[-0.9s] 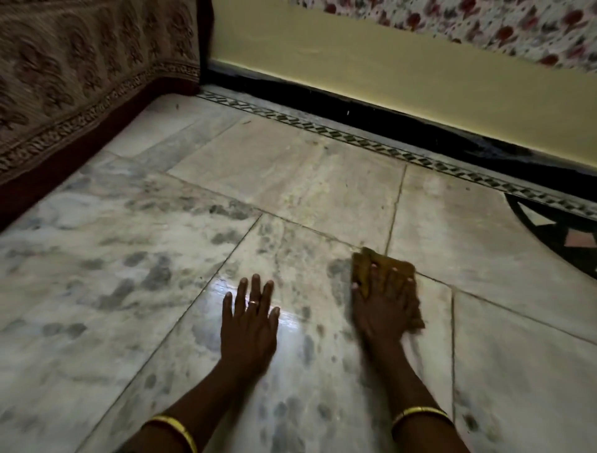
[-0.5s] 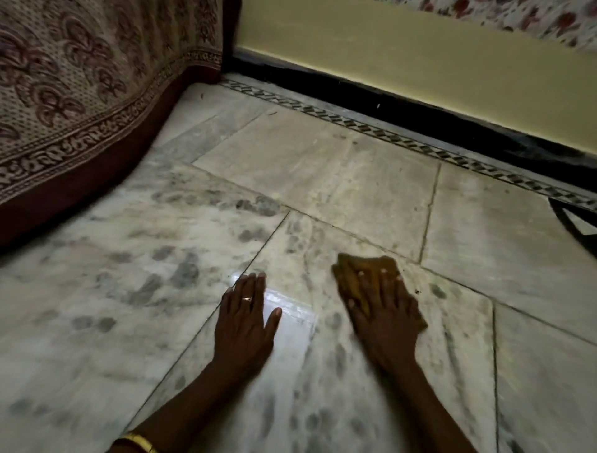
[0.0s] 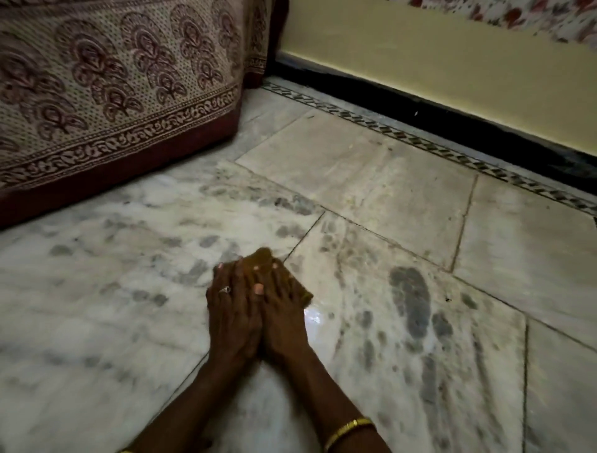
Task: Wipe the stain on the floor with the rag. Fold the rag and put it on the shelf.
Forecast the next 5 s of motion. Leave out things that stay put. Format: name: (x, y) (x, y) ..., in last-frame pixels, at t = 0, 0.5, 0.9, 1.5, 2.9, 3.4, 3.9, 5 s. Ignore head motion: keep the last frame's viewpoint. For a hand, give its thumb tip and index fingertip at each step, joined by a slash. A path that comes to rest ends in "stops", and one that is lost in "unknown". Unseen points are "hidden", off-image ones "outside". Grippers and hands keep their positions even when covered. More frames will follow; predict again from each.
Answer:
mustard-brown patterned rag: (269, 278) (328, 314) (284, 413) (293, 382) hidden hidden hidden hidden
left hand: (258, 283)/(238, 260) (256, 389)/(241, 354) (233, 389)/(212, 359) (292, 354)/(278, 346) unknown
right hand: (250, 305)/(251, 272) (298, 337)/(309, 298) outside/(260, 426) (290, 392)/(307, 382) unknown

